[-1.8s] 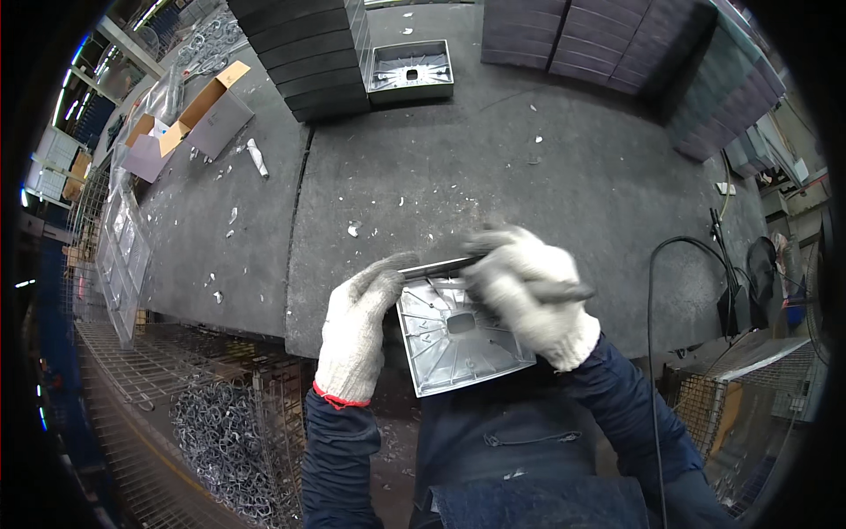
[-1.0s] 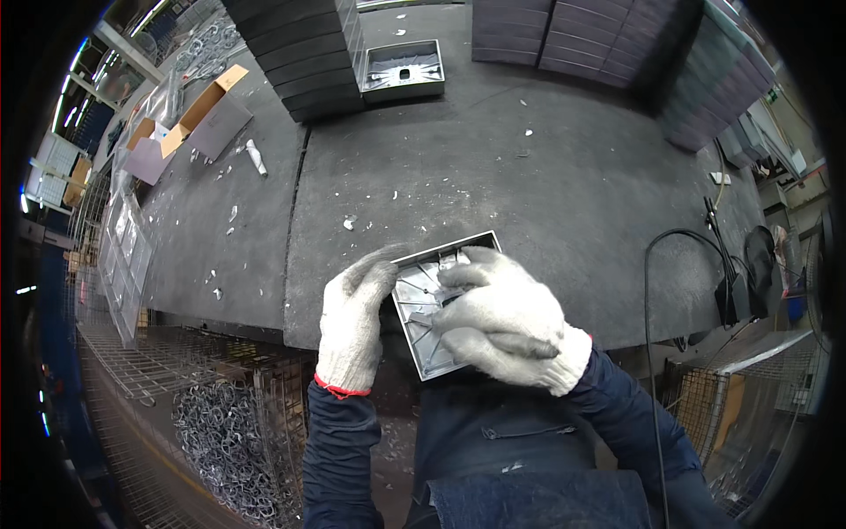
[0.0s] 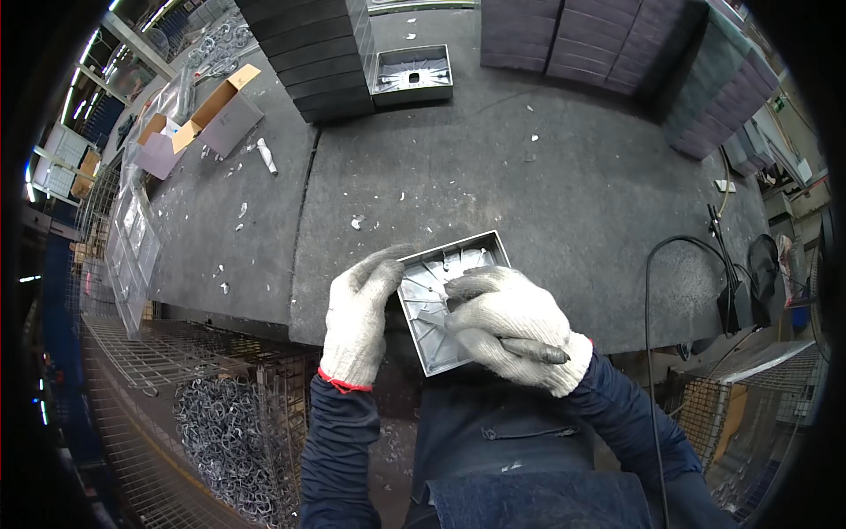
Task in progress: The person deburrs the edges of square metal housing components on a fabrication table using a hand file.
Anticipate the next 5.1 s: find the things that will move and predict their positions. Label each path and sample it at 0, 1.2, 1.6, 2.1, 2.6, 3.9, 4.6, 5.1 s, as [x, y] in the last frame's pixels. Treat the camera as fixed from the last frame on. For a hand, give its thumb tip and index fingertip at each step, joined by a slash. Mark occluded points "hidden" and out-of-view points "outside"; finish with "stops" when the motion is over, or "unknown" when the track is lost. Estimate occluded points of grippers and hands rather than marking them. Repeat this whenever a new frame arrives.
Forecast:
square metal housing: [449, 302] [442, 294] [453, 296] [448, 259] [395, 296] [413, 315] stops
hand file: [505, 344] [480, 306] [600, 292] [573, 323] [526, 341] [476, 359] stops
left hand: [395, 265]/[407, 251] [387, 261]/[401, 247] [398, 269]/[378, 244] [448, 314]/[445, 284] [410, 334]/[339, 310] [439, 349]/[411, 323] [437, 351]/[415, 328] [441, 351]/[417, 328]
right hand: [458, 344]/[453, 323] [434, 304]/[434, 279] [567, 279]/[562, 286] [580, 346]/[577, 295] [549, 373]/[549, 337] [480, 377]/[472, 343] [470, 370]/[460, 336] [477, 370]/[466, 333]

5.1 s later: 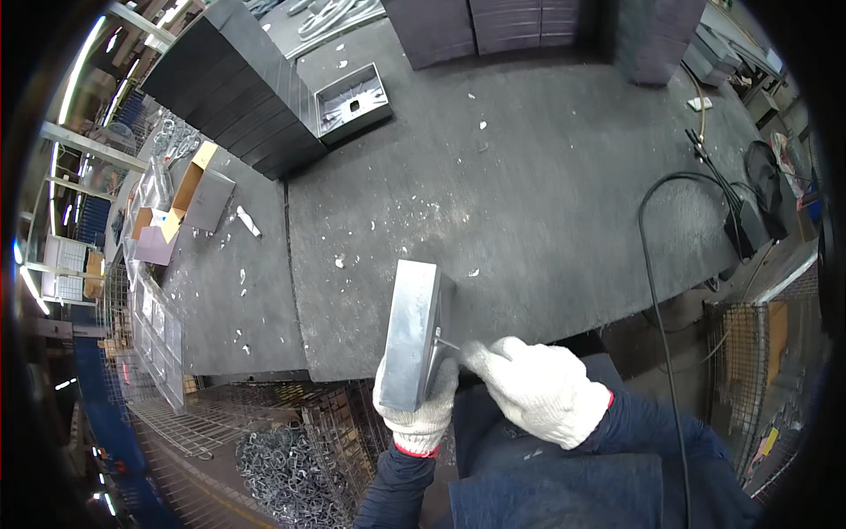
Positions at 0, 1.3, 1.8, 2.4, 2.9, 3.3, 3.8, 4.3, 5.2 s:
square metal housing: [418, 333] [424, 301] [430, 302] [428, 300] [406, 291] [399, 302] [411, 308] [420, 303] [416, 303]
hand file: [476, 356] [509, 333] [486, 330] [483, 320] [494, 317] [507, 342] [501, 352] [485, 339] [502, 343]
left hand: [448, 359]/[419, 344] [447, 239]/[427, 216] [461, 243]/[442, 224] [460, 244]/[428, 210] [402, 272]/[380, 254] [372, 321]/[345, 286] [403, 337]/[348, 316] [425, 330]/[356, 313] [417, 325]/[352, 311]
right hand: [484, 370]/[463, 338] [537, 364]/[525, 334] [510, 351]/[486, 323] [503, 339]/[489, 309] [512, 335]/[501, 308] [536, 348]/[526, 321] [543, 379]/[521, 354] [513, 373]/[490, 339] [522, 374]/[509, 344]

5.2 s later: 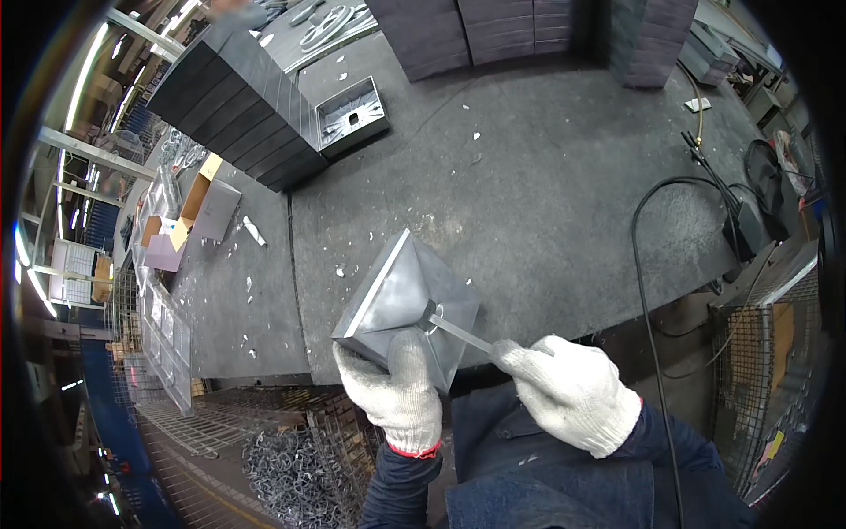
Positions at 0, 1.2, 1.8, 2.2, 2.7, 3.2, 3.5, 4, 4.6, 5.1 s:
square metal housing: [408, 309] [411, 306] [400, 314] [400, 328] [414, 298] [416, 293] [419, 302] [351, 88] [346, 108] [346, 108]
hand file: [489, 348] [484, 342] [498, 325] [501, 343] [483, 304] [477, 290] [480, 287] [545, 277] [532, 296] [533, 297]
left hand: [408, 331]/[350, 317] [414, 327]/[347, 316] [423, 355]/[333, 328] [366, 306]/[386, 266] [407, 240]/[412, 230] [409, 242]/[422, 224] [411, 245]/[409, 234] [394, 76]/[372, 55] [376, 71]/[345, 51] outside
right hand: [509, 378]/[495, 349] [514, 368]/[490, 339] [528, 345]/[512, 321] [532, 364]/[514, 338] [511, 323]/[485, 296] [507, 303]/[484, 284] [513, 299]/[487, 278] [566, 297]/[557, 279] [548, 315]/[543, 294] [547, 313]/[541, 288]

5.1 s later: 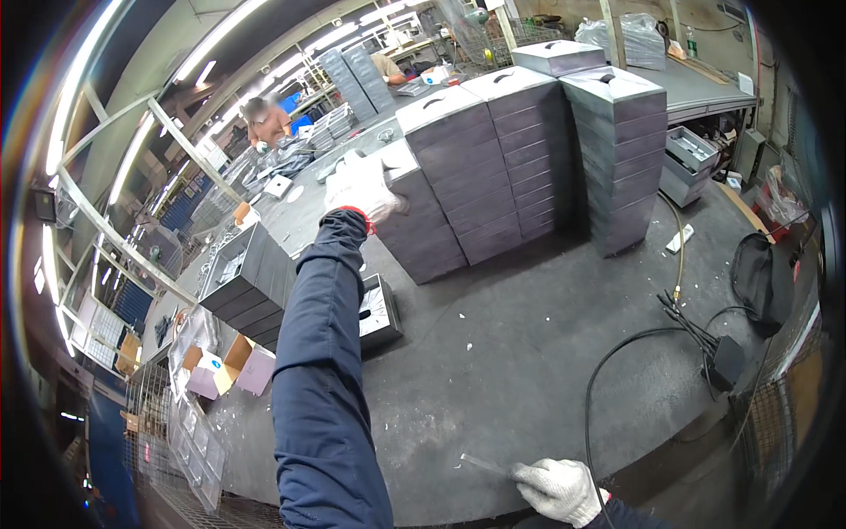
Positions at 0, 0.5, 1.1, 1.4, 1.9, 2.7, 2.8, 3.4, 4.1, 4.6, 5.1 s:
square metal housing: [390, 165] [424, 432] [455, 478] [455, 480] [463, 486] [466, 485] stops
hand file: [509, 473] [536, 458] [519, 478] [499, 510] [515, 509] [501, 475] [508, 486] [519, 477] [510, 466] [528, 494] [531, 504]
left hand: [406, 207]/[379, 170] [383, 432]/[404, 413] [419, 470]/[421, 449] [416, 464]/[412, 451] [421, 475]/[409, 457] [429, 475]/[427, 459] stops
right hand: [521, 483]/[515, 469] [552, 465]/[525, 443] [543, 497]/[530, 476] [504, 525]/[494, 506] [514, 521]/[503, 502] [500, 477]/[489, 469] [503, 479]/[492, 472] [510, 472]/[503, 464] [503, 468]/[500, 460] [524, 495]/[519, 489] [523, 498]/[516, 494]

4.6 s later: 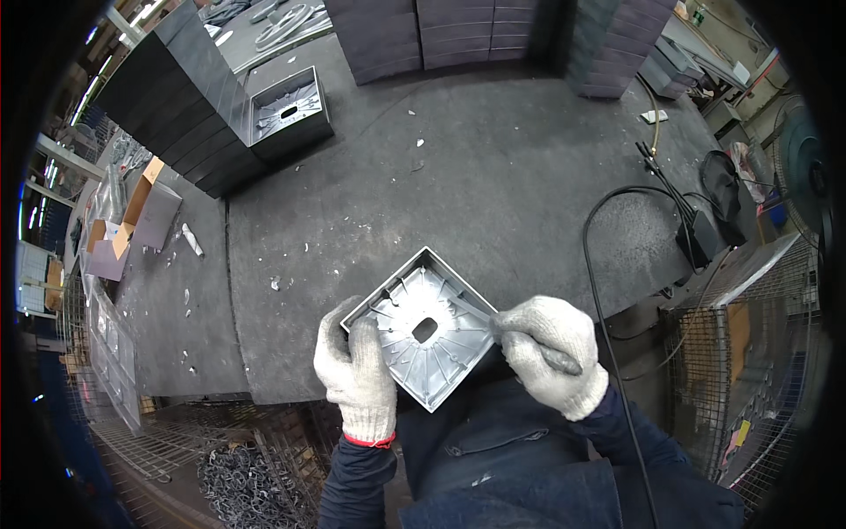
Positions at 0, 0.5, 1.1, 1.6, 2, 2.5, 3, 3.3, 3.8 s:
hand file: [516, 336] [520, 351] [531, 343] [528, 332] [529, 331] [527, 332] [530, 302] [520, 292] [527, 328]
left hand: [364, 321]/[357, 302] [364, 320]/[356, 303] [365, 320]/[357, 303] [364, 318]/[356, 302] [364, 318]/[355, 303] [363, 319]/[354, 303] [359, 307]/[371, 315] [372, 304]/[363, 273] [398, 336]/[366, 289]
right hand: [509, 339]/[503, 327] [507, 344]/[500, 335] [527, 333]/[513, 330] [526, 326]/[509, 325] [534, 317]/[512, 316] [528, 322]/[507, 320] [519, 292]/[500, 294] [501, 293]/[492, 285] [519, 315]/[507, 307]

